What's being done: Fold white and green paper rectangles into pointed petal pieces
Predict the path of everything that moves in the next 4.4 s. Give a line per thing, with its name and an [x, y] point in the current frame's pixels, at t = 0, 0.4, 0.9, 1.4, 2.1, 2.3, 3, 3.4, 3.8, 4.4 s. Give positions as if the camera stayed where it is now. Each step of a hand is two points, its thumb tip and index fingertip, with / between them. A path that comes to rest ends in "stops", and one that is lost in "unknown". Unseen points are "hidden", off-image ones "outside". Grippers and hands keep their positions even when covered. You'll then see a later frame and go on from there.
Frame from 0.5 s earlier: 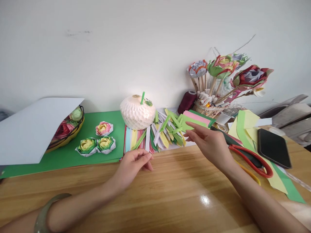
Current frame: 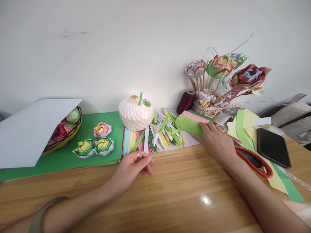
green paper rectangle: [191, 126] [199, 124] [201, 123] [201, 120] [196, 116] [160, 168] [166, 168] [164, 166] [165, 166] [162, 166]
left hand: [154, 157]/[153, 164] [153, 157]/[152, 164] [154, 158]/[153, 165] [154, 160]/[153, 166] [152, 166]/[157, 170] [155, 176]/[164, 176] [156, 175]/[156, 176] [156, 175]/[158, 177] [154, 171]/[159, 171] [148, 169]/[149, 170]
right hand: [197, 133]/[200, 126] [207, 131]/[209, 125] [215, 127]/[213, 126] [220, 121]/[216, 122] [206, 135]/[203, 135] [182, 184]/[170, 181] [180, 172]/[175, 174] [175, 168]/[174, 170] [176, 167]/[179, 173] [176, 166]/[179, 170]

